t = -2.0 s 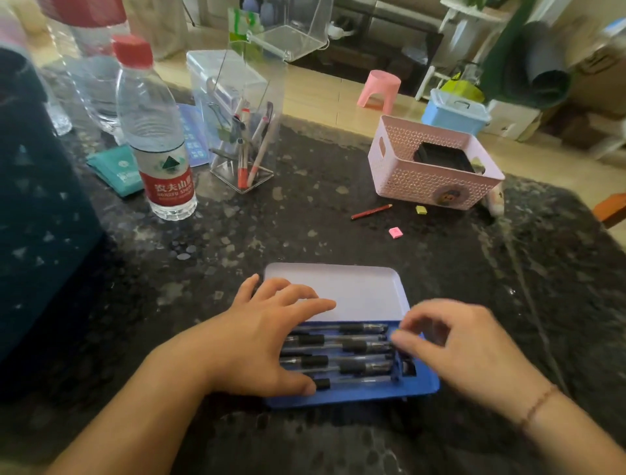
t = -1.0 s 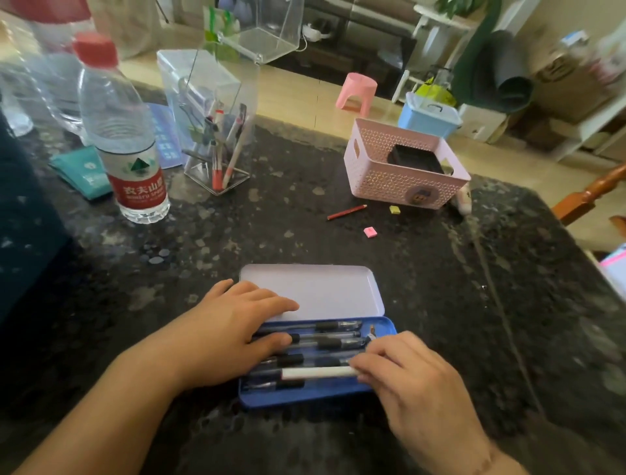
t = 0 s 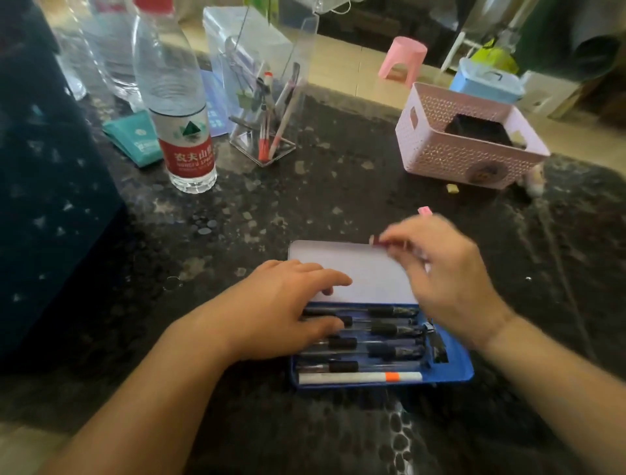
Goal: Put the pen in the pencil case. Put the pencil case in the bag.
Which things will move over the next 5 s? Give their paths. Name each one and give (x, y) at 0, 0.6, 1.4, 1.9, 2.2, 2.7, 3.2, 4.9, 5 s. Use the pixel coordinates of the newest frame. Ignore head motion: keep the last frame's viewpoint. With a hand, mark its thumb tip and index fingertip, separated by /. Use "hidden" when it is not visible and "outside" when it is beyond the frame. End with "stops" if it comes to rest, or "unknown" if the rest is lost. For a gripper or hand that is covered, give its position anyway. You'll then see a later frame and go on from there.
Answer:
blue printed tin pencil case: (377, 338) (377, 338) (377, 338) (377, 338) (377, 338) (377, 338) (377, 338) (445, 410) (460, 407)
short red pencil: (393, 243) (391, 358) (391, 358) (391, 358) (390, 361) (372, 352) (371, 360) hidden hidden
small pink eraser: (424, 211) (427, 209) (444, 327) (438, 324) (438, 324) (438, 324) (438, 324) hidden hidden
small yellow eraser: (452, 188) (452, 188) (452, 188) (452, 188) (457, 196) (474, 302) (468, 352) hidden hidden
left hand: (347, 318)/(360, 269) (342, 313)/(358, 275) (347, 331)/(360, 279) (384, 372)/(374, 343) (379, 359)/(366, 348) (360, 361)/(346, 338) (360, 330)/(350, 308) unknown
right hand: (391, 248)/(381, 239) (433, 237)/(426, 211) (443, 342)/(432, 287) (450, 217)/(456, 190) (449, 199)/(447, 193) (463, 314)/(461, 294) (466, 348)/(454, 330) (459, 362)/(465, 335) (462, 363)/(468, 332)

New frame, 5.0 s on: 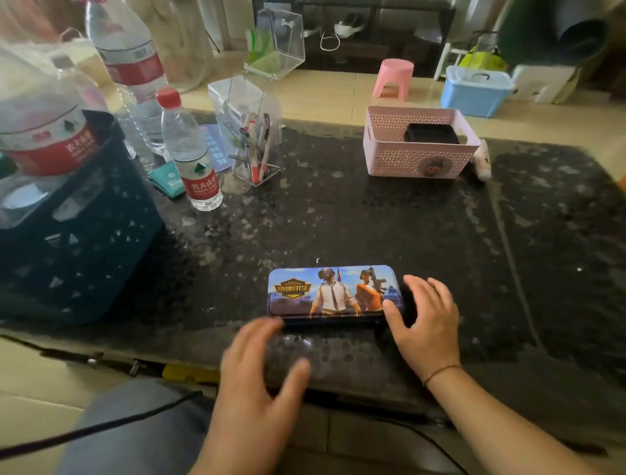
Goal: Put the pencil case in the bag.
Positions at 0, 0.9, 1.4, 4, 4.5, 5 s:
blue printed tin pencil case: (335, 293) (397, 127) hidden hidden hidden hidden
left hand: (316, 357)/(290, 306) (340, 150)/(327, 147) outside unknown
right hand: (390, 300)/(404, 284) (439, 170)/(450, 166) unknown

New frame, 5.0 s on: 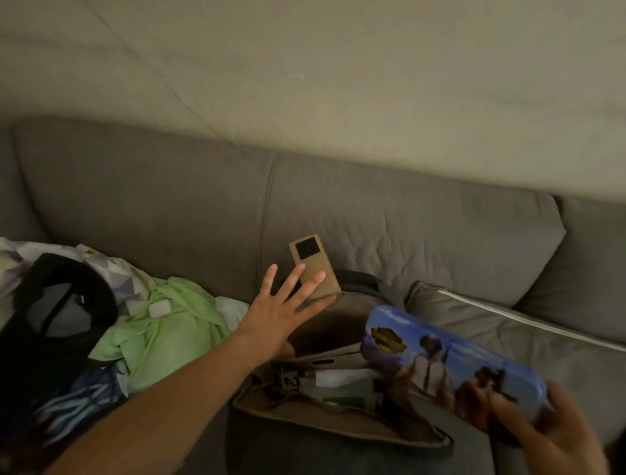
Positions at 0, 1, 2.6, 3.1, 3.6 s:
blue printed tin pencil case: hidden (341, 331) hidden (346, 312) hidden
dark backpack with tan lining: hidden (337, 381) (329, 377) (335, 374) (326, 352)

